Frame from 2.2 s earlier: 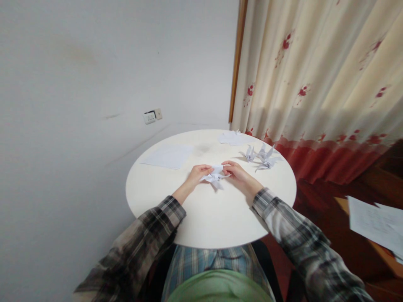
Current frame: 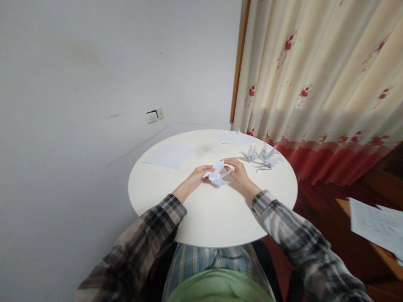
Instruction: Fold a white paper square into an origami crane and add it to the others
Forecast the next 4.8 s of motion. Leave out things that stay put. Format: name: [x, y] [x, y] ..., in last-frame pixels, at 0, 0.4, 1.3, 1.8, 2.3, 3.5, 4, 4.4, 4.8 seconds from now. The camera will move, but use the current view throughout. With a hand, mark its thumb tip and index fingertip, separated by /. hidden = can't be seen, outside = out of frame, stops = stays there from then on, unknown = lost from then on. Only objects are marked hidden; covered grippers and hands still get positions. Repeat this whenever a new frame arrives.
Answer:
white origami crane: [218, 174] [217, 173] [215, 171] [216, 173] [215, 173] [216, 174] [220, 159] stops
left hand: [215, 171]/[216, 170] [213, 172]/[213, 171] [212, 170]/[213, 170] [213, 169]/[212, 170] [213, 170]/[214, 170] [211, 174]/[212, 166] [213, 170]/[215, 164] [215, 170]/[215, 163] [212, 164]/[215, 165]
right hand: [224, 167]/[221, 165] [226, 167]/[221, 166] [226, 166]/[224, 167] [227, 169]/[225, 170] [227, 171]/[226, 171] [227, 167]/[230, 168] stops

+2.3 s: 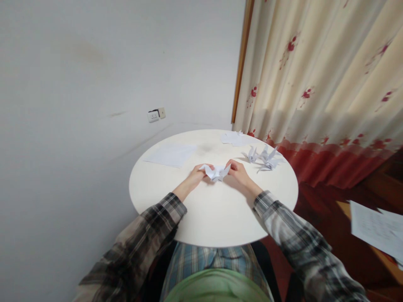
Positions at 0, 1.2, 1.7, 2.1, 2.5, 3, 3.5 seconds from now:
white origami crane: [216, 173] [216, 174] [221, 159] [220, 158] [219, 158] [218, 162] [216, 167]
left hand: [214, 170]/[214, 170] [211, 174]/[212, 166] [213, 169]/[215, 163] [216, 169]/[216, 163] [213, 163]/[216, 165] [209, 160]/[218, 170] [210, 159]/[217, 165]
right hand: [228, 171]/[227, 170] [228, 167]/[231, 168] [229, 163]/[231, 164] [230, 162]/[232, 165] [228, 164]/[231, 166] [227, 166]/[229, 168] [220, 178]/[223, 179]

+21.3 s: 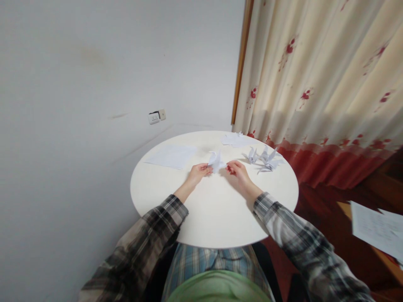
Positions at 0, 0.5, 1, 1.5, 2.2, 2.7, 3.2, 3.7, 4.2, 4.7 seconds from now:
white origami crane: [215, 163] [214, 164] [217, 166] [219, 167] [219, 170] [219, 170] [215, 163] [218, 166] [220, 169] [221, 171]
left hand: [214, 169]/[214, 167] [213, 172]/[213, 169] [216, 175]/[217, 170] [217, 173]/[218, 170] [212, 172]/[217, 170] [214, 174]/[218, 173] [215, 169]/[215, 169] [218, 173]/[218, 172] [217, 176]/[220, 174] [212, 173]/[218, 171]

